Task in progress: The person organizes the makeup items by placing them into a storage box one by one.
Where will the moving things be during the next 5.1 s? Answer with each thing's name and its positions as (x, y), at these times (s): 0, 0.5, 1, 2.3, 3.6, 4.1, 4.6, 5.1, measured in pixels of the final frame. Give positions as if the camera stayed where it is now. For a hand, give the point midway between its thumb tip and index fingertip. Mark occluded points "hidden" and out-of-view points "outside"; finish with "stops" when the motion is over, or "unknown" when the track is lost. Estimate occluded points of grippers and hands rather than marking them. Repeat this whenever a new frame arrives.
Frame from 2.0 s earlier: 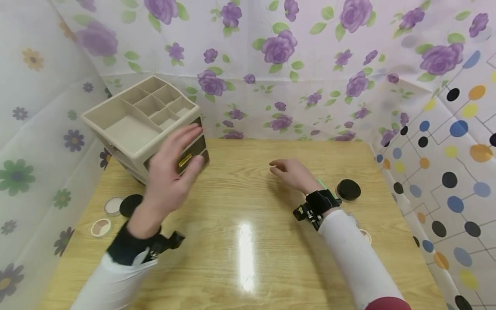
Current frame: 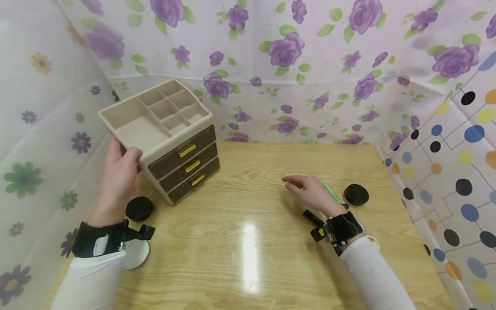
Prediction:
beige storage box with drawers: (164, 141) (193, 142) (234, 144) (257, 141) stops
translucent top drawer with gold handle: (184, 152) (203, 157) (240, 163) (258, 160) (257, 159) (257, 160) (257, 165) (257, 170)
left hand: (132, 135) (153, 134) (196, 132) (217, 126) (216, 134) stops
right hand: (280, 181) (280, 182) (282, 184) (255, 183) (247, 160) (249, 161) (248, 171) (248, 181)

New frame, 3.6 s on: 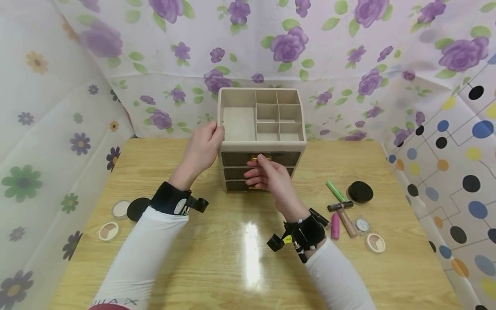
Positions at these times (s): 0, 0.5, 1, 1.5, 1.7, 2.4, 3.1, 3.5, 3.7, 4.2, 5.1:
translucent top drawer with gold handle: (260, 158) (260, 159) (260, 164) (261, 169) (261, 170) stops
right hand: (250, 159) (252, 160) (252, 170) (252, 180) (252, 183) (252, 191) (253, 194) (256, 199) (260, 202) (285, 203) (333, 191)

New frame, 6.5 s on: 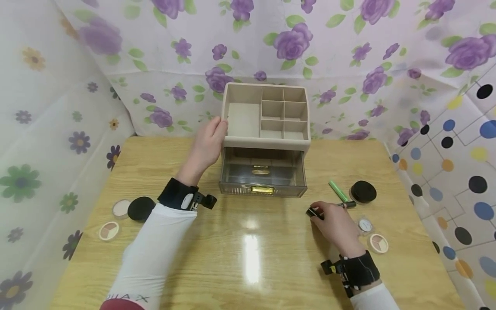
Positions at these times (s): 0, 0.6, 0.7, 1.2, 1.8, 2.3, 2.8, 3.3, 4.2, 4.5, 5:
black lipstick tube: (313, 213) (311, 211) (310, 211) (314, 210) (329, 182) (306, 162) (270, 164) (254, 165) (237, 171) stops
right hand: (307, 211) (303, 210) (303, 210) (307, 206) (322, 169) (301, 152) (262, 157) (251, 165) (234, 168) (232, 170) (232, 172)

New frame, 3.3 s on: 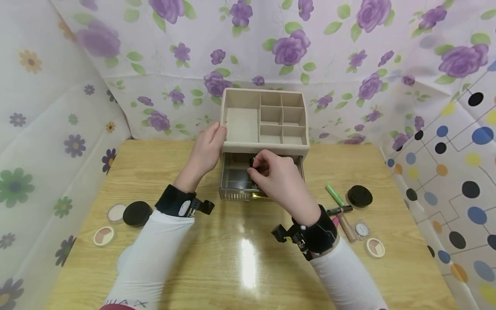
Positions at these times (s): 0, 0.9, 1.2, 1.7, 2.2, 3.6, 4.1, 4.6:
black lipstick tube: (253, 169) (234, 175) (232, 176) stops
right hand: (249, 169) (232, 172) (230, 174) (230, 176) (230, 173) (328, 190) (339, 216) (333, 222)

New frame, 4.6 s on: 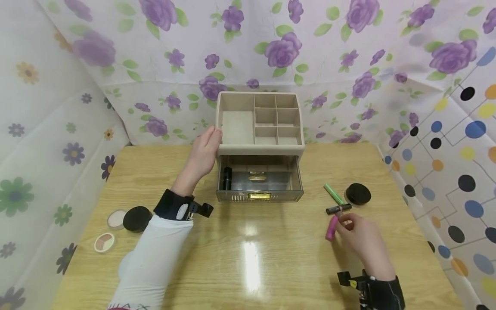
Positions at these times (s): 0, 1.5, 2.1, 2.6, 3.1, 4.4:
pink lipstick tube: (332, 227) (331, 226) (326, 221) (324, 211) (323, 197) (268, 167)
right hand: (331, 220) (325, 231) (320, 218) (320, 205) (317, 191) (261, 165)

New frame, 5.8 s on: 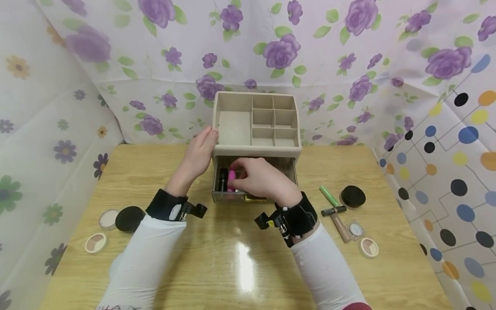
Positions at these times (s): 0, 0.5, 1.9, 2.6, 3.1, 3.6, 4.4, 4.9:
right hand: (228, 175) (228, 173) (240, 167) (287, 165) (321, 176) (336, 195) (331, 218) (328, 226)

